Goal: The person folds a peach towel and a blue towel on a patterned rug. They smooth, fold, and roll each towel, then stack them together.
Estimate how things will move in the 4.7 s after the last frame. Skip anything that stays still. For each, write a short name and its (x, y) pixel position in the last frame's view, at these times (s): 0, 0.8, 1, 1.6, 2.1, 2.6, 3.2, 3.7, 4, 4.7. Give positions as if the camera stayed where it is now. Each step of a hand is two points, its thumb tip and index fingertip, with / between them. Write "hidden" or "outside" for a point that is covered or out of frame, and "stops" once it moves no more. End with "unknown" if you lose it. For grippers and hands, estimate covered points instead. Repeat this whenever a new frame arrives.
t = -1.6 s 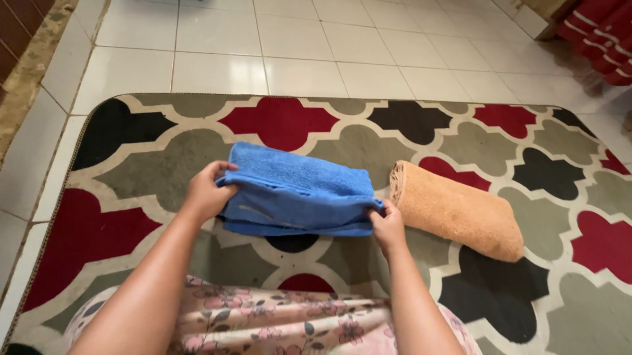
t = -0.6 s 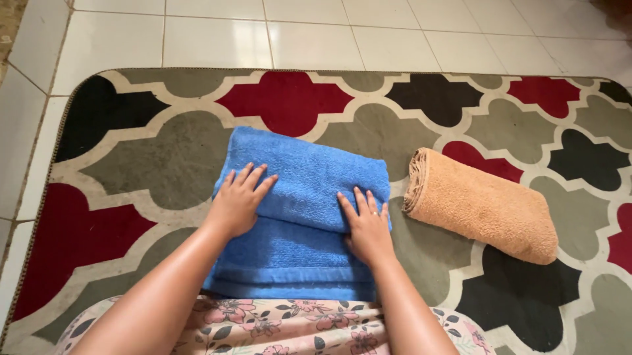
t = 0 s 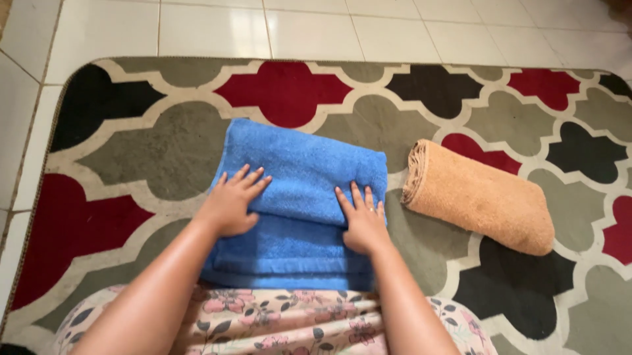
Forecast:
blue towel: (296, 205) (293, 203) (292, 201) (297, 209) (310, 173) (311, 203) (303, 226) (301, 217) (300, 227) (302, 214)
left hand: (248, 211)/(268, 176) (244, 139)/(243, 132) (244, 119)/(241, 109) (258, 155)/(265, 136) (265, 149)/(271, 118) (251, 218)/(265, 193) (278, 197)/(279, 176) (266, 199)/(240, 166) (241, 220)/(235, 180) (247, 188)/(244, 176)
right hand: (352, 231)/(338, 190) (363, 161)/(365, 162) (364, 152)/(364, 147) (363, 166)/(367, 153) (384, 157)/(407, 123) (388, 221)/(397, 201) (367, 201)/(371, 186) (331, 198)/(367, 178) (368, 212)/(374, 195) (373, 194)/(372, 189)

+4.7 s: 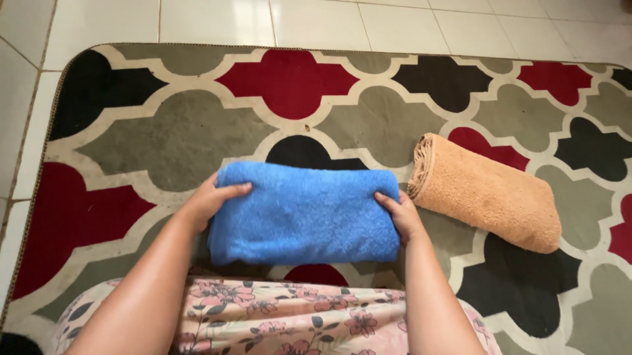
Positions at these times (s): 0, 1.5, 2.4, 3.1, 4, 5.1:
blue towel: (304, 214) (288, 133) stops
left hand: (249, 187)/(247, 175) (272, 103)/(259, 86) (251, 148)/(253, 148) (223, 126)/(216, 109) (271, 150)/(241, 109) (387, 171)/(381, 153)
right hand: (377, 194)/(376, 190) (323, 110)/(335, 90) (327, 153)/(344, 126) (338, 138)/(356, 121) (324, 150)/(351, 124) (522, 235)/(514, 237)

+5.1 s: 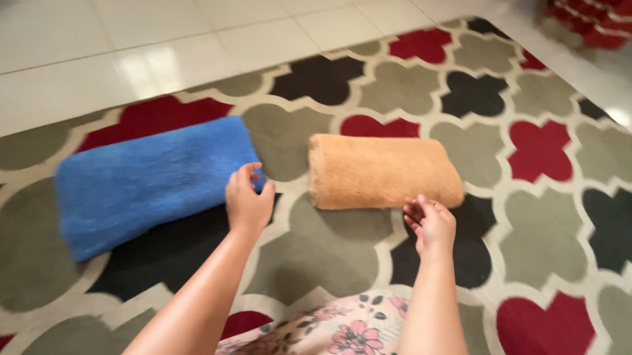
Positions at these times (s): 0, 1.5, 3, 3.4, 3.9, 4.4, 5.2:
peach towel: (383, 173) (314, 239) stops
left hand: (269, 185)/(256, 169) (251, 261)/(252, 243) (266, 225)/(250, 196) (304, 218)/(292, 189) (299, 220)/(283, 192) (297, 221)/(284, 191) (263, 222)/(249, 194)
right hand: (422, 199)/(417, 202) (393, 236)/(390, 232) (382, 208)/(416, 202) (303, 216)/(307, 188) (348, 205)/(378, 190) (346, 201)/(378, 176) (360, 205)/(385, 193)

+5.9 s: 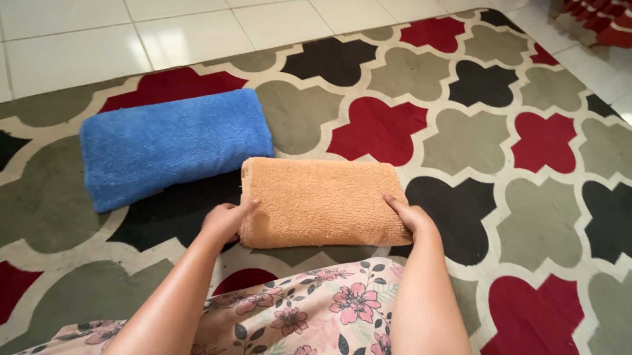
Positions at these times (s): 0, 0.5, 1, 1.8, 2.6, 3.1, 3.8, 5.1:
peach towel: (324, 202) (327, 202) (286, 214) (222, 221) (222, 220) (225, 224) (171, 144) (164, 137)
left hand: (257, 201)/(239, 213) (268, 207)/(271, 206) (225, 219)/(224, 221) (148, 216)/(117, 206) (182, 216)/(135, 196) (167, 236)/(171, 245) (100, 155)/(82, 157) (110, 180)/(116, 178)
right hand: (384, 194)/(395, 211) (389, 201)/(389, 196) (347, 203)/(350, 198) (308, 185)/(329, 178) (289, 199)/(325, 191) (297, 211)/(302, 211) (264, 143)/(269, 130) (256, 138)/(267, 143)

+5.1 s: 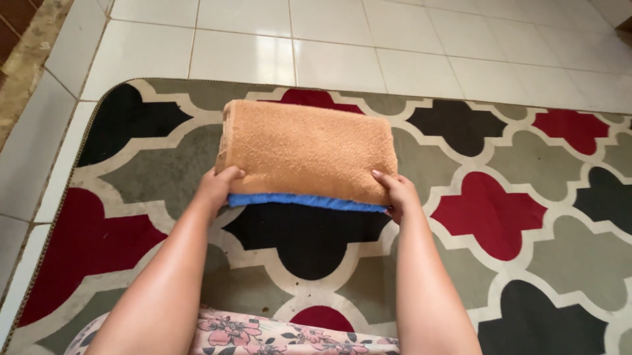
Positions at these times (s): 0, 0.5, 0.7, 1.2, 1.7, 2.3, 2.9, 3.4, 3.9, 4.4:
blue towel: (304, 200) (304, 200) (304, 200) (304, 200) (304, 200) (304, 200) (304, 200) (304, 200) (340, 146) (337, 156)
peach towel: (308, 152) (310, 170) (310, 170) (310, 170) (310, 170) (308, 174) (313, 262) (307, 268) stops
left hand: (240, 171)/(240, 169) (208, 159)/(201, 150) (228, 117)/(218, 100) (294, 142)/(288, 125) (288, 143)/(268, 121) (246, 166)/(233, 172) (233, 262)/(228, 243) (283, 161)/(272, 144) (317, 158)/(307, 135) (336, 155)/(315, 140)
right hand: (375, 171)/(379, 177) (402, 176)/(403, 186) (399, 143)/(415, 144) (345, 155)/(365, 141) (348, 155)/(372, 140) (370, 180)/(374, 189) (385, 285)/(379, 271) (376, 191)/(400, 184) (362, 204)/(398, 203) (370, 203)/(397, 206)

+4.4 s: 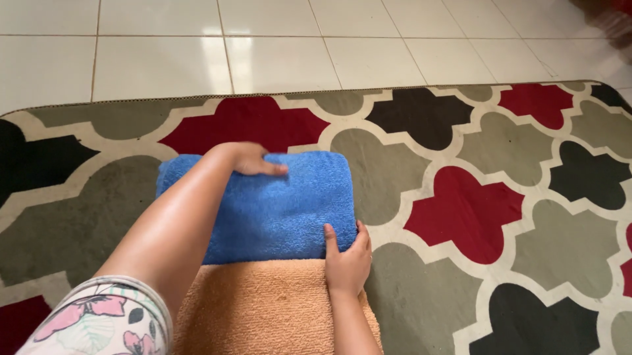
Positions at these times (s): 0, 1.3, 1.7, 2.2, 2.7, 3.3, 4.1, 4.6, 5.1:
blue towel: (267, 207) (256, 199) (258, 195) (253, 202) (267, 196) (258, 201) stops
left hand: (287, 172)/(264, 155) (192, 142)/(185, 148) (184, 132)/(174, 136) (241, 171)/(218, 152) (224, 138)/(193, 153) (133, 212)/(112, 209) (205, 301)/(154, 264) (196, 319)/(185, 317) (192, 331)/(189, 286)
right hand: (329, 226)/(360, 222) (342, 151)/(345, 161) (349, 145)/(357, 150) (299, 162)/(316, 152) (323, 155)/(336, 160) (374, 207)/(377, 201) (327, 297)/(361, 267) (341, 305)/(355, 299) (360, 335)/(359, 304)

